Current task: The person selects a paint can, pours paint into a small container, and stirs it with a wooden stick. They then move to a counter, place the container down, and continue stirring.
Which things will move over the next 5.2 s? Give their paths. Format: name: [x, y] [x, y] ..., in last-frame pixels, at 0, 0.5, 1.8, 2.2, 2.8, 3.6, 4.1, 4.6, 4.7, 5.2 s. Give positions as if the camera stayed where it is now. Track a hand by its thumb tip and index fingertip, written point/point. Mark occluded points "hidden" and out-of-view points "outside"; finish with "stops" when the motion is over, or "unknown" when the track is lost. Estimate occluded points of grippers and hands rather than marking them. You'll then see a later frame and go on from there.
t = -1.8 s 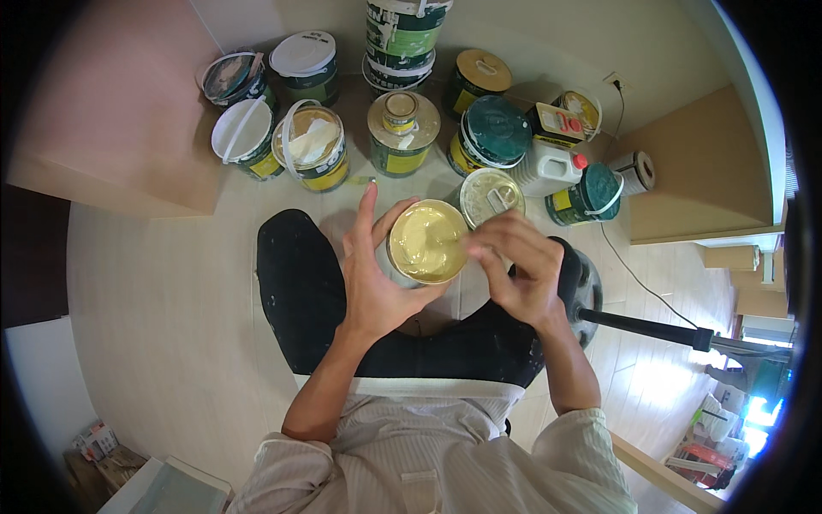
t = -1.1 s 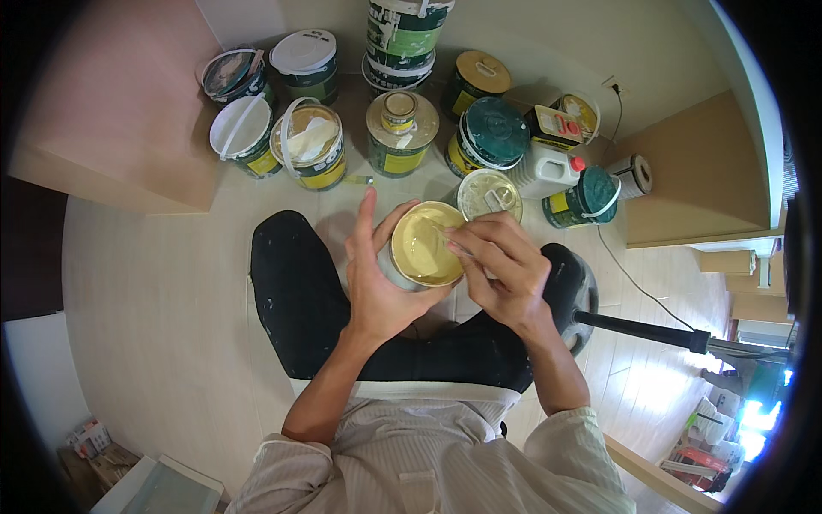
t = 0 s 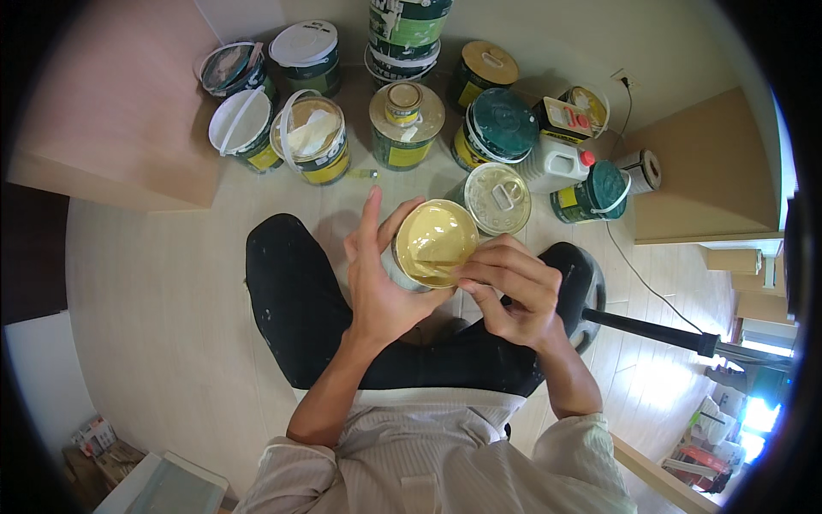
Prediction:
wooden stirring stick: [443, 266] [435, 252] [471, 262] [449, 257] [467, 273] [456, 256] [427, 264] [428, 268] [438, 270] [452, 251]
left hand: [455, 277]/[374, 187] [449, 293]/[389, 188] [458, 285]/[391, 184] [457, 282]/[395, 184] [457, 282]/[387, 201] [454, 280]/[375, 192] [447, 279]/[375, 191] [446, 277]/[369, 191] [444, 277]/[364, 192] [447, 275]/[361, 193]
right hand: [467, 277]/[464, 263] [457, 261]/[447, 252] [476, 269]/[477, 259] [463, 275]/[460, 266] [483, 278]/[479, 265] [467, 283]/[456, 261] [452, 282]/[434, 266] [449, 279]/[433, 261] [461, 279]/[449, 262] [474, 261]/[457, 250]

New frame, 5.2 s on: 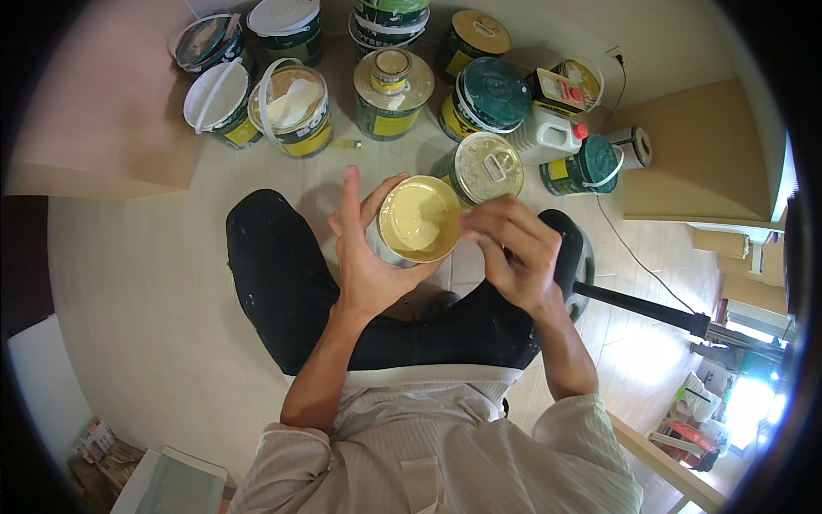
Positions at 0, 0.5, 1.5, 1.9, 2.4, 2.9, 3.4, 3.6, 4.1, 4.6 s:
small cup of yellow paint: [417, 221] [422, 219] [434, 222] [434, 224] [434, 221] [432, 221] [441, 221] [443, 221] [447, 226] [442, 232]
wooden stirring stick: [452, 226] [432, 243] [465, 227] [454, 215] [460, 236] [464, 237] [453, 238] [455, 236] [471, 224] [457, 224]
left hand: [444, 251]/[354, 163] [448, 254]/[364, 163] [454, 253]/[383, 162] [452, 256]/[389, 165] [451, 255]/[385, 163] [453, 254]/[384, 162] [459, 256]/[395, 162] [460, 256]/[399, 162] [461, 260]/[404, 167] [456, 264]/[405, 171]
right hand: [475, 236]/[458, 225] [474, 246]/[453, 236] [479, 239]/[473, 228] [471, 230]/[456, 207] [463, 235]/[466, 227] [477, 239]/[472, 231] [481, 244]/[474, 236] [480, 245]/[477, 236] [485, 241]/[478, 233] [466, 236]/[457, 219]

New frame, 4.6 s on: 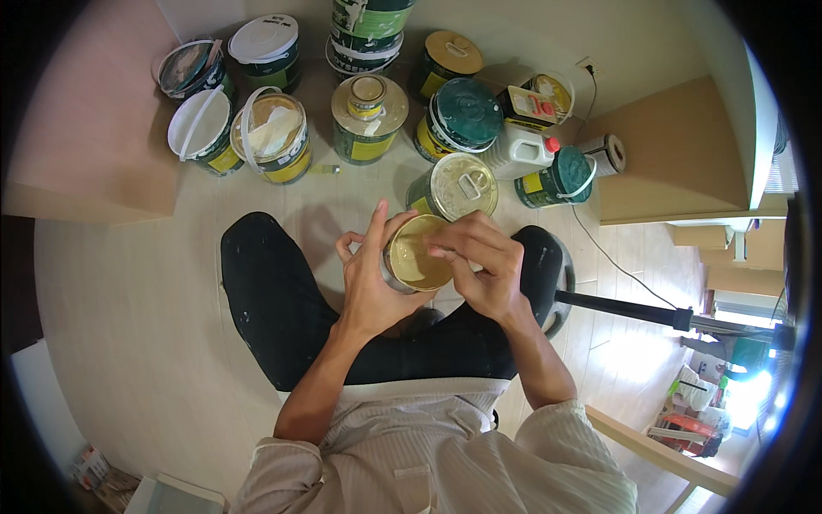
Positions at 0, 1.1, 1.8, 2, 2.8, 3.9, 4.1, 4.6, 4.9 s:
small cup of yellow paint: [419, 253] [422, 252] [414, 251] [418, 252] [368, 233] [467, 199] [468, 188] [473, 186] [476, 182]
wooden stirring stick: [432, 244] [438, 276] [425, 266] [438, 236] [377, 201] [461, 167] [460, 163] [463, 162] [466, 158]
metal can with gold top and wire handle: [461, 188] [461, 188] [461, 188] [461, 188] [452, 194] [564, 146] [566, 143] [578, 141] [579, 138]
left hand: [434, 282]/[380, 198] [437, 284]/[379, 200] [430, 281]/[372, 197] [432, 279]/[377, 197] [393, 254]/[318, 193] [485, 213]/[416, 147] [492, 208]/[420, 134] [494, 202]/[424, 131] [499, 199]/[426, 125]
right hand: [442, 255]/[432, 240] [449, 277]/[448, 270] [439, 265]/[439, 258] [445, 233]/[456, 211] [462, 190]/[477, 172] [584, 143]/[610, 98] [587, 138]/[607, 81] [602, 125]/[603, 79] [592, 127]/[598, 75]

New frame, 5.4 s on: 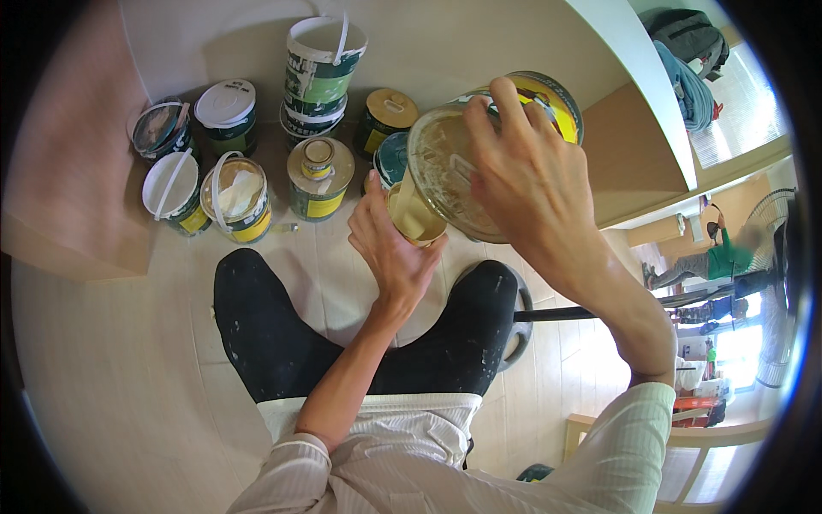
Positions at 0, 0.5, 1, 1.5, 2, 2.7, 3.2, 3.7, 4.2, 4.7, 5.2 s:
small cup of yellow paint: [415, 215] [421, 211] [429, 214] [442, 220] [401, 244] [308, 244] [412, 258] [691, 493] [723, 470] [759, 371] [758, 284]
wooden stirring stick: [405, 197] [410, 195] [419, 197] [432, 203] [401, 215] [311, 210] [426, 217] [699, 470] [725, 460] [761, 365] [759, 280]
metal can with gold top and wire handle: [484, 162] [482, 158] [496, 167] [517, 182] [481, 218] [380, 229] [391, 227] [391, 227] [391, 227] [391, 227] hidden
left hand: [436, 227]/[369, 174] [444, 226]/[377, 171] [454, 230]/[387, 170] [465, 237]/[399, 177] [424, 258]/[362, 205] [335, 259]/[253, 206] [429, 294]/[372, 182] outside/[710, 458] [706, 494]/[740, 443] [754, 388]/[764, 347] [755, 297]/[761, 265]
right hand: [492, 147]/[491, 120] [498, 161]/[484, 105] [510, 159]/[497, 106] [525, 174]/[518, 124] [501, 217]/[526, 181] [375, 232]/[399, 214] [391, 245]/[405, 238] [508, 500]/[509, 480] [593, 497]/[588, 491] [749, 390]/[746, 370] [740, 307]/[735, 301]

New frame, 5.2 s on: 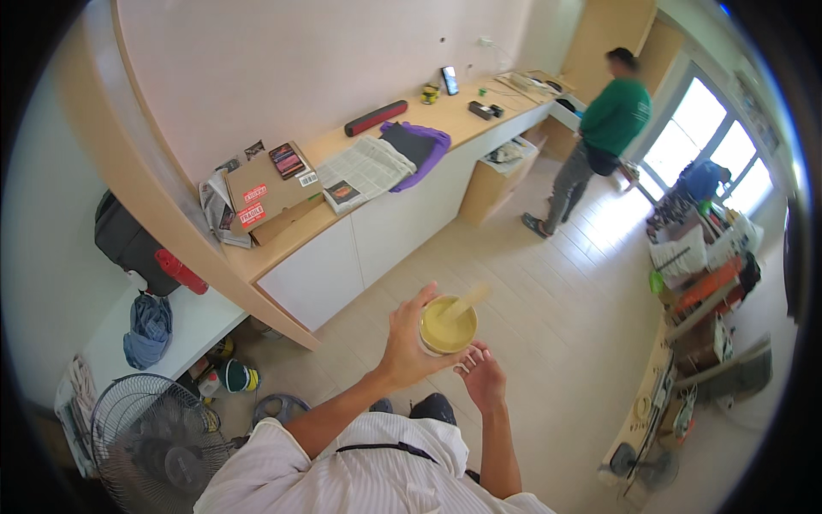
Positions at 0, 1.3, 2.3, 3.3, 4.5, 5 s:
small cup of yellow paint: [447, 326] [363, 165] [364, 161] [364, 160] [367, 161] [370, 164]
wooden stirring stick: [465, 303] [351, 163] [342, 156] [342, 156] [343, 157] [352, 161]
left hand: [460, 352]/[429, 283] [376, 171]/[342, 157] [376, 160]/[342, 158] [375, 162]/[344, 156] [379, 167]/[349, 153] [382, 169]/[352, 155]
right hand: [486, 348]/[470, 339] [395, 117]/[390, 110] [391, 119]/[382, 113] stops

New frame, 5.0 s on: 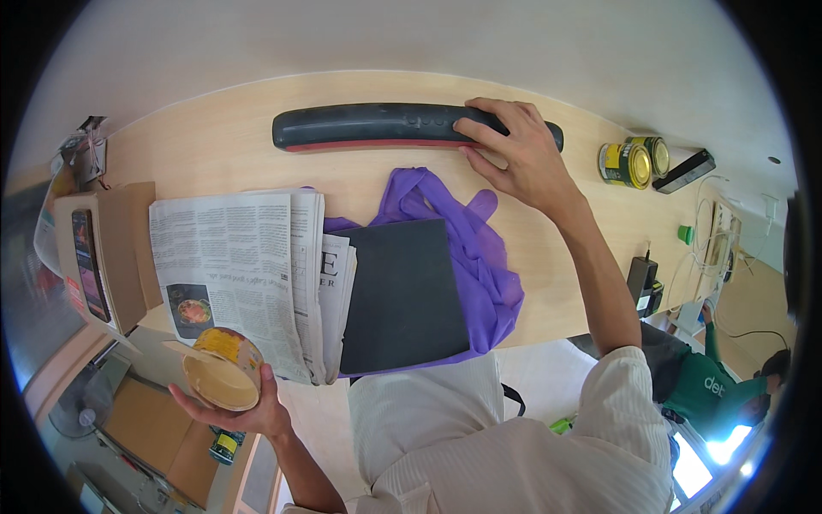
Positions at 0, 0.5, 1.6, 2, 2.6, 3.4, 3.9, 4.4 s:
small cup of yellow paint: [224, 371] [220, 388] [207, 428] [207, 422] [229, 434] [213, 388] [194, 376] [175, 362]
wooden stirring stick: [187, 352] [187, 371] [177, 410] [174, 398] [201, 408] [195, 352] [185, 341] [174, 330]
long black and red speaker: [417, 127] [417, 125] [421, 122] [425, 116] [422, 112] [447, 115] [540, 296] [470, 120]
left hand: [259, 362]/[169, 387] [255, 376]/[169, 405] [242, 412]/[164, 445] [246, 406]/[160, 436] [269, 421]/[182, 443] [257, 389]/[163, 379] unknown
right hand: [471, 149]/[459, 126] [471, 148]/[461, 125] [439, 154]/[422, 100] [433, 138]/[418, 97] [424, 143]/[409, 92] [444, 138]/[434, 93] [520, 279]/[564, 220] [489, 95]/[500, 127]

